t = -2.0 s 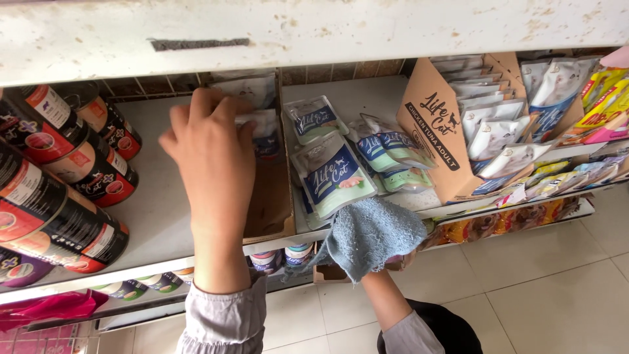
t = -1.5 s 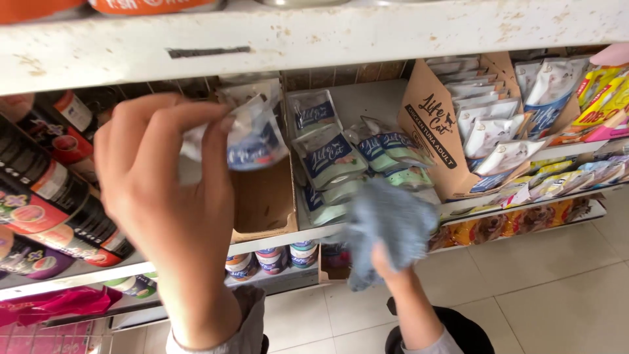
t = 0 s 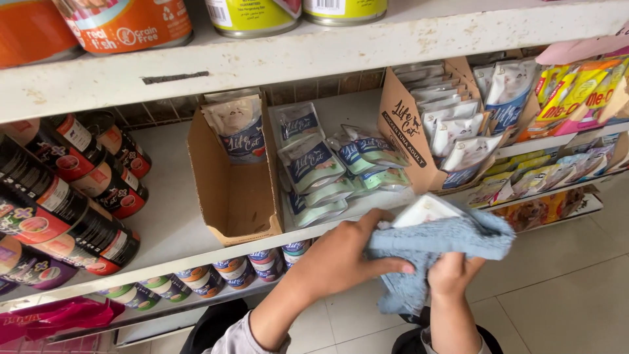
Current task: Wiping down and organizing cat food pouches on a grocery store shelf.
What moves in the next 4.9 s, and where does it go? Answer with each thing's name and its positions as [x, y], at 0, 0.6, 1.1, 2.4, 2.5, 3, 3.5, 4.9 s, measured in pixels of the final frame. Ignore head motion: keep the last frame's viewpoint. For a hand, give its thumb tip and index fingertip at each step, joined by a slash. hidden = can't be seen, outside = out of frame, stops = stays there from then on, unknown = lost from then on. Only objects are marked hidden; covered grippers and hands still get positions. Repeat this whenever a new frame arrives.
blue cleaning cloth: [437, 251] [380, 258] [389, 263] [396, 234] [397, 232] [367, 250] [394, 239] [385, 250]
blue and white Life Cat pouch: [425, 216] [370, 227] [365, 252] [361, 261] [361, 261] [361, 257] [361, 253] hidden
left hand: [407, 275]/[385, 216] [338, 262]/[339, 249] [341, 282]/[344, 254] [346, 251]/[340, 265] [347, 252]/[342, 265] [350, 262]/[347, 264] [367, 272]/[351, 227] [340, 264]/[349, 251]
right hand: [451, 231]/[443, 214] [380, 257]/[391, 213] [411, 223]/[401, 215] [428, 218]/[421, 201] [423, 218]/[419, 201] [367, 256]/[368, 237] [419, 223]/[411, 219] [394, 225]/[394, 220]

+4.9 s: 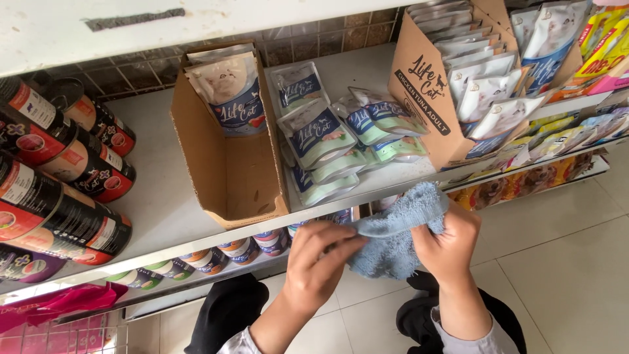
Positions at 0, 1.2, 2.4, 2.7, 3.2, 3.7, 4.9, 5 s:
blue cleaning cloth: [398, 234] [366, 232] [376, 221] [380, 224] [375, 213] [432, 205] [382, 225] [382, 224]
blue and white Life Cat pouch: hidden hidden [326, 246] [334, 238] [320, 233] [375, 206] [341, 281] [341, 281]
left hand: [348, 251]/[359, 238] [348, 229]/[335, 232] [338, 243]/[327, 235] [331, 235]/[325, 232] [314, 227]/[313, 230] [377, 269]/[360, 240] [367, 261]/[351, 249] [371, 265]/[356, 247]
right hand: [409, 206]/[408, 200] [353, 238]/[360, 218] [369, 221]/[381, 195] [392, 203]/[392, 187] [374, 218]/[380, 185] [454, 183]/[456, 167] [384, 208]/[387, 202] [388, 205]/[392, 201]

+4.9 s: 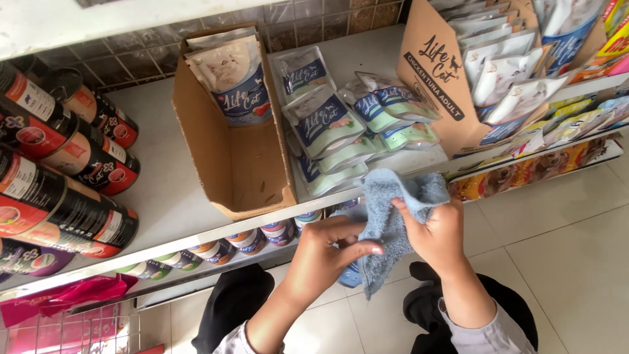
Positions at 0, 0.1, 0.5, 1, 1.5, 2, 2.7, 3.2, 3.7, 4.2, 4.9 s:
blue cleaning cloth: [393, 216] [393, 215] [407, 208] [435, 199] [447, 197] [473, 188] [498, 189] [388, 231] [408, 238] [422, 218] [435, 210]
blue and white Life Cat pouch: [351, 273] [351, 274] [356, 267] [368, 260] [375, 263] [382, 261] [369, 240] [354, 258] [387, 229] [361, 245] [365, 239]
left hand: [378, 254]/[361, 241] [382, 258]/[366, 239] [384, 258]/[375, 233] [383, 255]/[376, 236] [384, 251]/[381, 237] [380, 257]/[383, 246] [350, 235]/[351, 227] [364, 244]/[363, 235] [379, 244]/[379, 237] [358, 242]/[354, 237] [355, 235]/[350, 235]
right hand: [396, 199]/[399, 193] [400, 195]/[404, 192] [427, 183]/[426, 178] [466, 167]/[466, 160] [482, 170]/[476, 157] [560, 159]/[521, 125] [495, 205]/[514, 164] [383, 222]/[390, 201] [418, 200]/[420, 181] [431, 198]/[444, 169] [406, 207]/[408, 191]

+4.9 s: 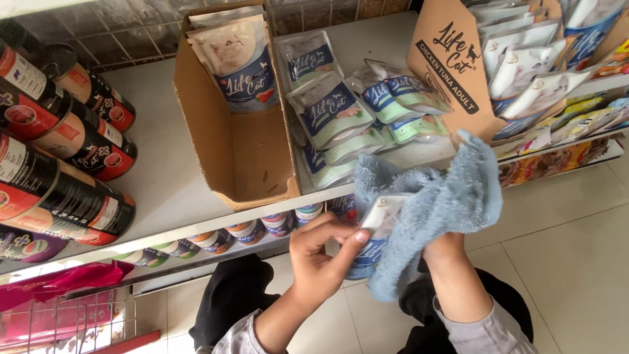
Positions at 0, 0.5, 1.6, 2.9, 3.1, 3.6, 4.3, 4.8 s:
blue cleaning cloth: [442, 208] [453, 233] [383, 247] [442, 226] [451, 216] [452, 220] [432, 229] [413, 239]
blue and white Life Cat pouch: [376, 238] [397, 242] [340, 211] [422, 172] [455, 137] [481, 132] [432, 181] [412, 188]
left hand: [366, 234]/[361, 234] [372, 243]/[365, 240] [315, 216]/[317, 225] [396, 279]/[381, 204] [410, 281]/[395, 235] [369, 237]/[379, 241] [363, 250]/[359, 189] [366, 233]/[353, 208]
right hand: [413, 206]/[415, 189] [407, 231]/[406, 218] [372, 227]/[365, 217] [436, 200]/[428, 183] [462, 192]/[456, 176] [477, 192]/[462, 173] [445, 198]/[452, 160] [433, 220]/[433, 192]

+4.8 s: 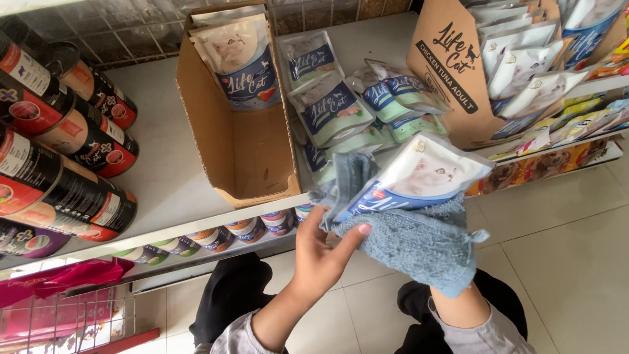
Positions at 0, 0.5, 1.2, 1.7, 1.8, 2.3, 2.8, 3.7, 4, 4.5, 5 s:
blue cleaning cloth: [413, 238] [405, 241] [420, 225] [418, 225] [404, 229] [389, 219] [401, 229] [393, 243] [395, 249] [421, 231] [412, 246]
blue and white Life Cat pouch: [413, 187] [419, 195] [410, 181] [405, 193] [400, 186] [380, 173] [376, 185] [395, 190] [399, 191] [415, 182] [380, 209]
left hand: [367, 231]/[355, 205] [363, 231]/[352, 210] [366, 233]/[353, 216] [375, 241]/[355, 205] [362, 235]/[344, 202] [338, 221]/[319, 196] [360, 236]/[332, 186] [333, 234]/[338, 209] [334, 232]/[333, 235] [320, 234]/[331, 204] [352, 226]/[356, 226]
right hand: [433, 220]/[434, 192] [439, 229]/[435, 202] [449, 197]/[436, 167] [426, 203]/[418, 171] [420, 205]/[414, 172] [384, 223]/[388, 182] [384, 224]/[402, 173] [409, 199]/[422, 162] [419, 188]/[429, 155] [451, 169]/[429, 152] [441, 175]/[420, 159]

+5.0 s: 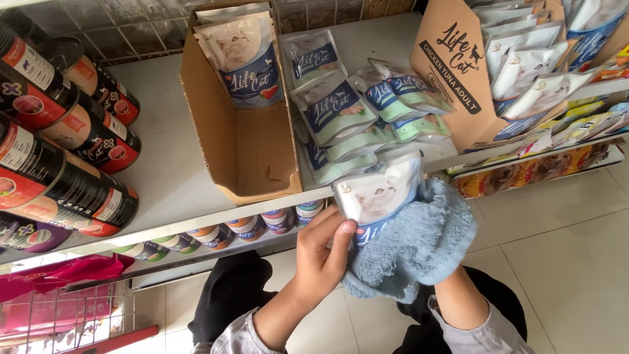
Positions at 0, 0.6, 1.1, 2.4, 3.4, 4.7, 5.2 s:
blue cleaning cloth: [413, 244] [408, 241] [463, 218] [386, 228] [401, 230] [410, 231] [415, 231]
blue and white Life Cat pouch: [381, 206] [384, 205] [375, 214] hidden [374, 249] [369, 225] [373, 223]
left hand: [353, 223]/[357, 223] [354, 224]/[358, 230] [340, 216]/[344, 225] [370, 235]/[367, 229] [371, 240]/[367, 236] [339, 211]/[342, 211] [341, 206]/[345, 211]
right hand: [443, 173]/[422, 156] [412, 211]/[410, 198] [405, 208]/[411, 188] [390, 213]/[405, 195] [411, 206]/[411, 193] [419, 203]/[426, 177] [423, 195]/[425, 178]

